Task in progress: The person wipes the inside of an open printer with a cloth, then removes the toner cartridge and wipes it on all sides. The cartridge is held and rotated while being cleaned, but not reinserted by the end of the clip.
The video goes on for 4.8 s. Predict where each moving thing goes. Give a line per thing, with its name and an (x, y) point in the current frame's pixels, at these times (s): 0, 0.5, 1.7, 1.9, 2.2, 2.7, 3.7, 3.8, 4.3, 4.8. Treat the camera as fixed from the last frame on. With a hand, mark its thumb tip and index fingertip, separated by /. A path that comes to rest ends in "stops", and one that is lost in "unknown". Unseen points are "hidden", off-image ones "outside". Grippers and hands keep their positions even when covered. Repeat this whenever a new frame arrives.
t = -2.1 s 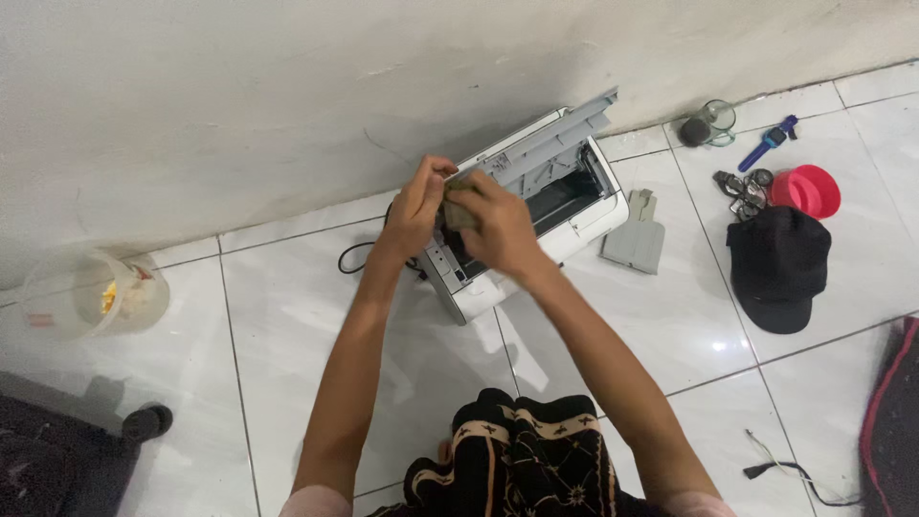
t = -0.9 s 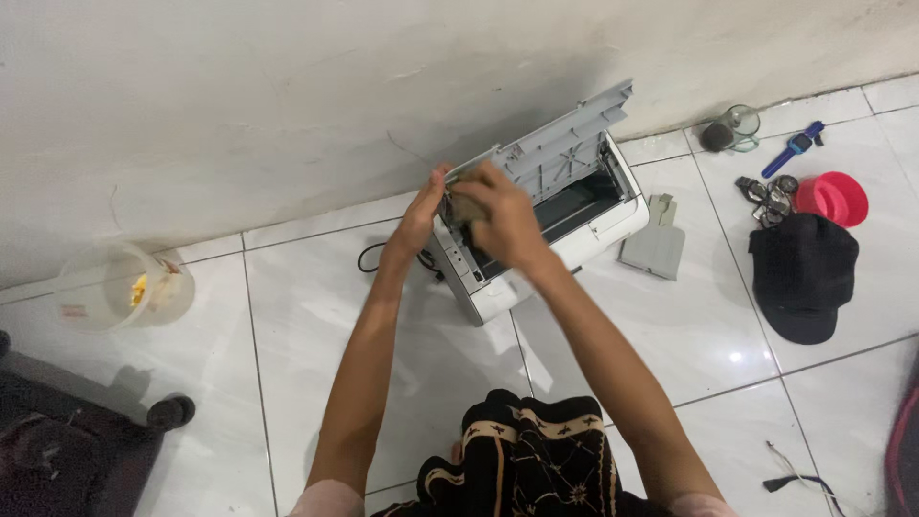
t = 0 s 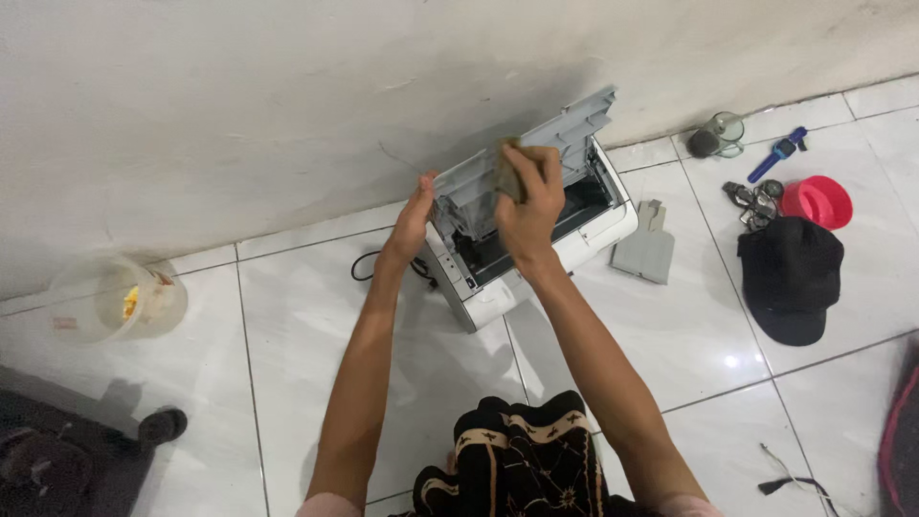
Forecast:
olive cleaning cloth: (508, 171) (489, 191) (570, 159) (523, 182) (591, 147) (537, 174) (483, 219) (481, 225) (475, 234) (501, 225)
left hand: (421, 182)/(436, 175) (430, 184)/(455, 201) (432, 190)/(456, 202) (435, 188)/(457, 199) (435, 186)/(458, 200) (429, 184)/(452, 201) (413, 169)/(439, 160) (415, 168)/(451, 173) (413, 167)/(430, 161) (414, 172)/(425, 166)
right hand: (504, 191)/(497, 155) (496, 206)/(492, 169) (571, 179)/(557, 141) (539, 193)/(524, 161) (595, 153)/(588, 126) (538, 178)/(534, 159) (490, 235)/(480, 211) (486, 239)/(474, 217) (487, 236)/(469, 222) (506, 219)/(499, 191)

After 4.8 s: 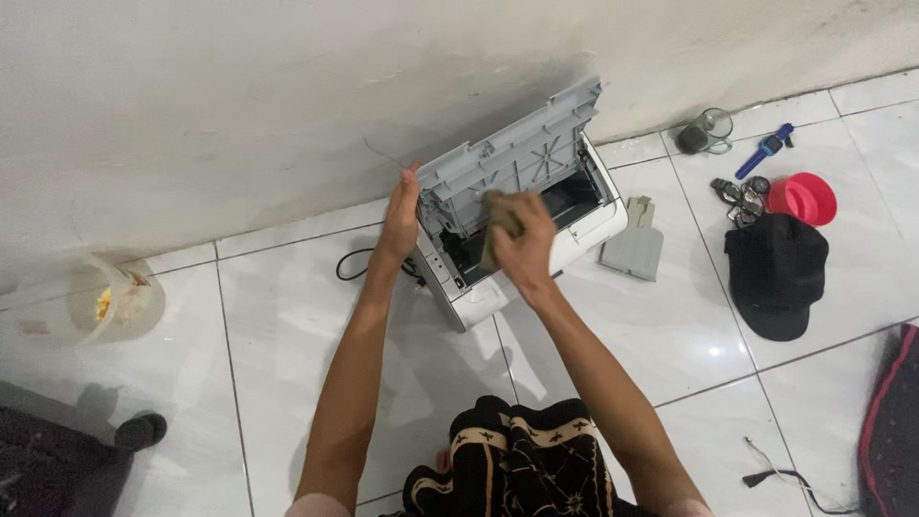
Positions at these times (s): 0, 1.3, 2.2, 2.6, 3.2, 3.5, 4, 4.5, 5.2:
olive cleaning cloth: (497, 225) (526, 192) (548, 178) (488, 200) (483, 185) (553, 153) (460, 213) (497, 191) (447, 218)
left hand: (406, 172)/(418, 164) (419, 181)/(444, 193) (420, 182)/(442, 191) (402, 172)/(439, 172) (386, 158)/(402, 151) (393, 163)/(430, 162) (398, 162)/(434, 165) stops
right hand: (502, 219)/(495, 191) (525, 197)/(511, 168) (556, 186)/(556, 142) (493, 209)/(479, 186) (490, 188)/(487, 162) (570, 127)/(576, 123) (473, 192)/(474, 186) (510, 186)/(509, 158) (455, 205)/(452, 191)

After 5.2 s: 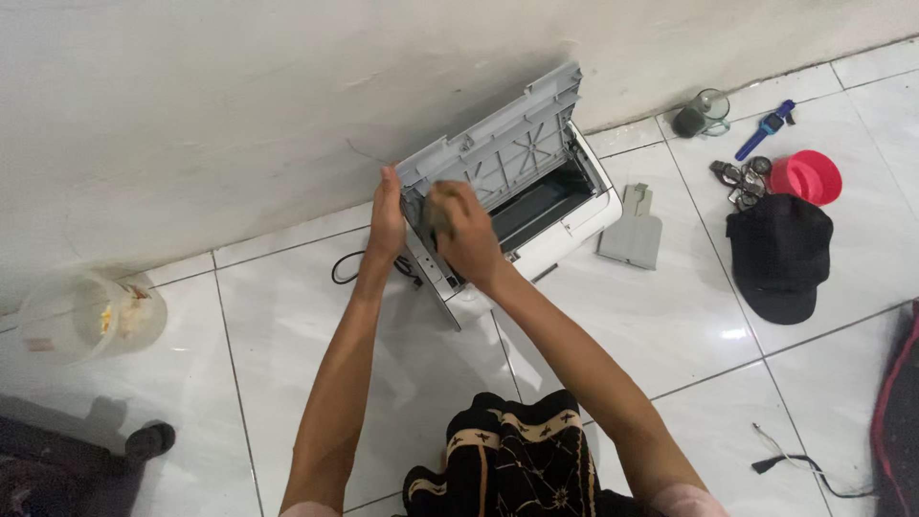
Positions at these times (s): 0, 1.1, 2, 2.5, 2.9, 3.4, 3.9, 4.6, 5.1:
olive cleaning cloth: (434, 217) (472, 229) (481, 237) (440, 236) (408, 235) (437, 244) (430, 237) (406, 234) (429, 273)
left hand: (384, 170)/(423, 163) (387, 173)/(405, 163) (387, 164)/(412, 154) (379, 153)/(412, 152) stops
right hand: (441, 204)/(437, 190) (481, 239)/(467, 215) (487, 246)/(473, 215) (439, 253)/(438, 233) (423, 251)/(408, 226) (443, 265)/(433, 233) (435, 252)/(430, 225) (412, 249)/(411, 198) (441, 257)/(422, 224)

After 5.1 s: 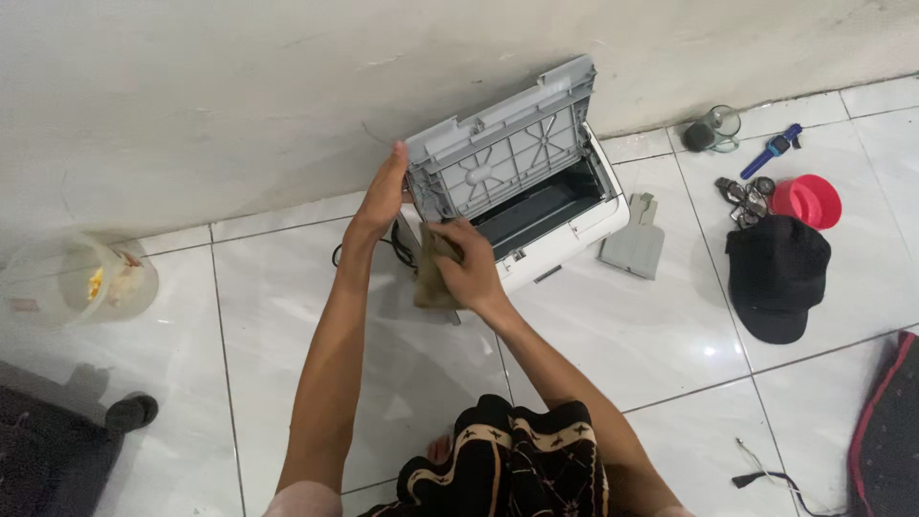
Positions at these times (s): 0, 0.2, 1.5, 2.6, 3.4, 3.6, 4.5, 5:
olive cleaning cloth: (435, 269) (510, 221) (432, 235) (501, 229) (562, 185) (542, 201) (505, 264) (533, 272)
right hand: (449, 254)/(432, 219) (513, 237)/(509, 192) (431, 245)/(422, 223) (502, 235)/(499, 208) (567, 175)/(551, 157) (549, 204)/(540, 183) (507, 271)/(497, 255) (536, 283)/(526, 264)

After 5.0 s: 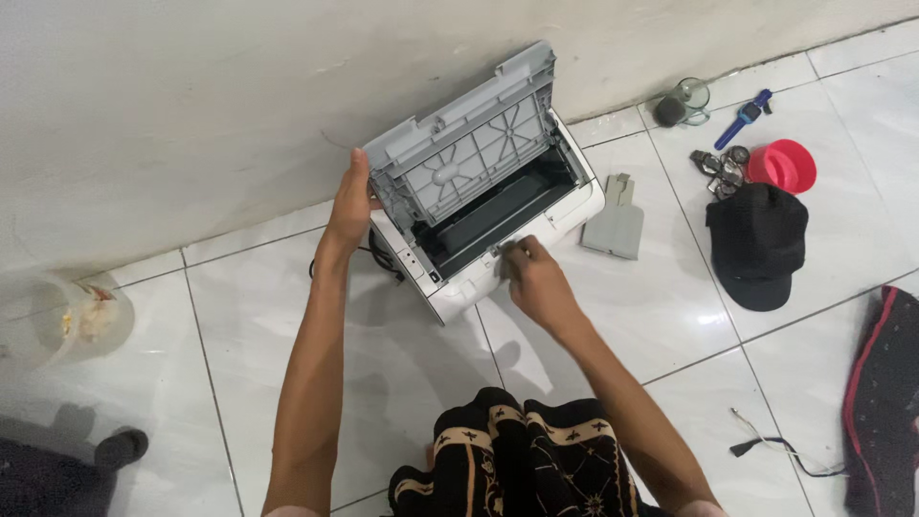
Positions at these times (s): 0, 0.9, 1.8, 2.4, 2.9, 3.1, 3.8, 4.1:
white printer with gray lid: (481, 190) (481, 185) (482, 183) (479, 187) (488, 198) (491, 210) stops
olive cleaning cloth: (510, 261) (593, 184) (593, 186) (577, 208) (584, 221) (587, 236) (577, 217) (575, 225)
left hand: (355, 152)/(395, 149) (371, 182)/(387, 183) (379, 147)/(366, 158) (395, 178)/(376, 158) (404, 192)/(389, 182) (407, 200)/(392, 186) (405, 187)/(390, 177) (404, 190)/(390, 178)
right hand: (514, 272)/(502, 254) (593, 194)/(583, 175) (593, 181)/(592, 165) (583, 196)/(585, 188) (592, 213)/(596, 194) (596, 230)/(599, 211) (579, 206)/(582, 197) (579, 226)/(585, 213)

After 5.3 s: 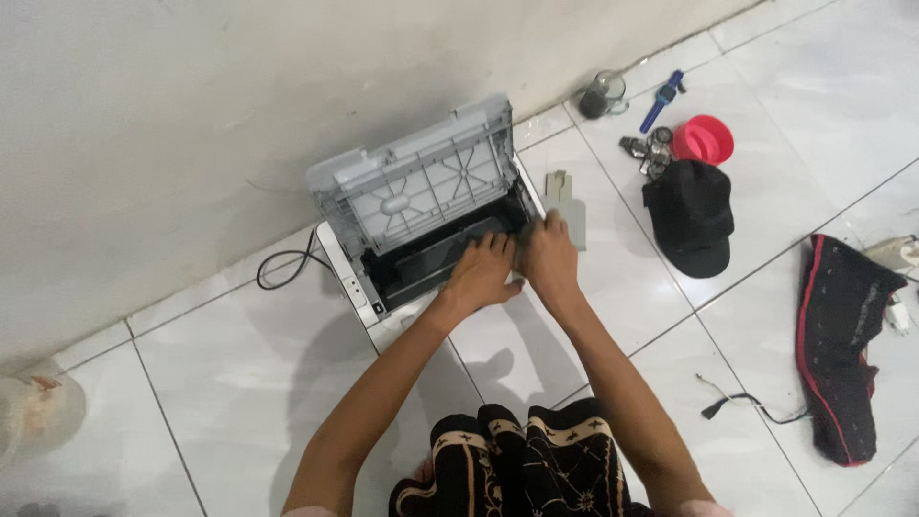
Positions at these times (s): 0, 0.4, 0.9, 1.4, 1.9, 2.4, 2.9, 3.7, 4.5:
olive cleaning cloth: (526, 244) (527, 225) (526, 216) (516, 213) (490, 247) (416, 281) (481, 236) (488, 248) (477, 250)
left hand: (518, 288)/(508, 244) (523, 288)/(504, 247) (525, 287)/(502, 248) (526, 287)/(497, 258) (342, 243)/(343, 233) (341, 237)/(337, 212) (346, 247)/(337, 215) stops
right hand: (524, 241)/(534, 226) (532, 228)/(528, 206) (524, 223)/(530, 191) (525, 217)/(523, 188) (479, 254)/(493, 242) (415, 289)/(411, 286) (461, 269)/(467, 256) (484, 229)/(496, 231) (468, 250)/(481, 244)

